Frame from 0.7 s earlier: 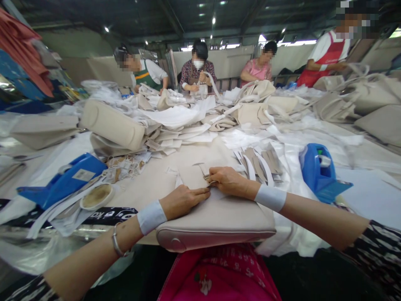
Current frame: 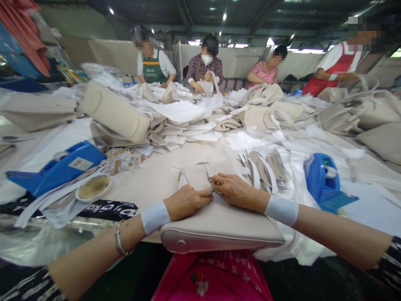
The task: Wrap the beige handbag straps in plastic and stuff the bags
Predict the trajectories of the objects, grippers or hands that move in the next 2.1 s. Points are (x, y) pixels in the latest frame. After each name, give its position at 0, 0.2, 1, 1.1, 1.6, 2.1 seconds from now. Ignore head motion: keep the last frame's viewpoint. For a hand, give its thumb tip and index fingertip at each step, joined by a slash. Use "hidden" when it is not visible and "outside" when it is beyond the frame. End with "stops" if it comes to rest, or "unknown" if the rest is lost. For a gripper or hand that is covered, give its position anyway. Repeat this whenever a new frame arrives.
right hand: (221, 188)/(216, 193) (220, 189)/(214, 193) (219, 179)/(216, 184) (219, 179)/(215, 183) (219, 179)/(216, 181) (220, 185)/(219, 190)

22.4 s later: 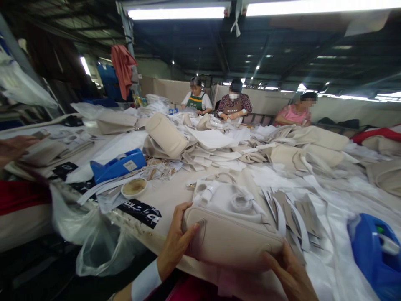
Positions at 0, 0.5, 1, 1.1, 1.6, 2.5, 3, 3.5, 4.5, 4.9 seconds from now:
beige handbag with wrapped handles: (229, 229) (220, 225) (211, 227) (209, 226) (208, 222) (208, 225) (211, 223) (217, 226) (223, 226) (227, 227)
left hand: (196, 221)/(192, 205) (187, 232)/(180, 218) (187, 240)/(183, 223) (188, 240)/(185, 223) (181, 226)/(192, 225) (188, 219)/(192, 208) (195, 214)/(196, 212) (198, 212)/(200, 208) (201, 211)/(203, 198) (187, 205)/(193, 199)
right hand: (265, 248)/(268, 230) (238, 237)/(240, 213) (198, 227)/(202, 211) (197, 227)/(201, 211) (200, 231)/(204, 214) (198, 231)/(202, 216) (198, 231)/(200, 215) (200, 228)/(197, 212) (262, 234)/(265, 219) (263, 235)/(266, 222)

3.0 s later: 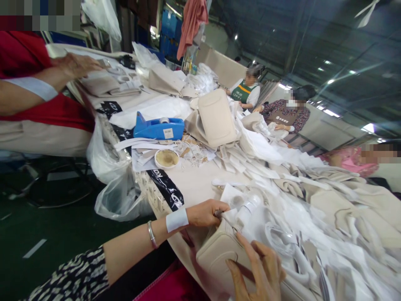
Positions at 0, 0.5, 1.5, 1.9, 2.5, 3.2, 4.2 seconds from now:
beige handbag with wrapped handles: (251, 255) (260, 266) (256, 261) (259, 264) (264, 269) (260, 262) (259, 262)
left hand: (226, 226)/(229, 225) (236, 231)/(236, 224) (237, 229)/(239, 212) (223, 214)/(226, 206) (240, 236)/(237, 219) (237, 231)/(232, 217) (240, 226)/(234, 209)
right hand: (233, 255)/(239, 237) (234, 252)/(238, 232) outside/(305, 279) outside/(303, 282) (303, 298)/(311, 273) (300, 293)/(306, 268) (296, 279)/(302, 259)

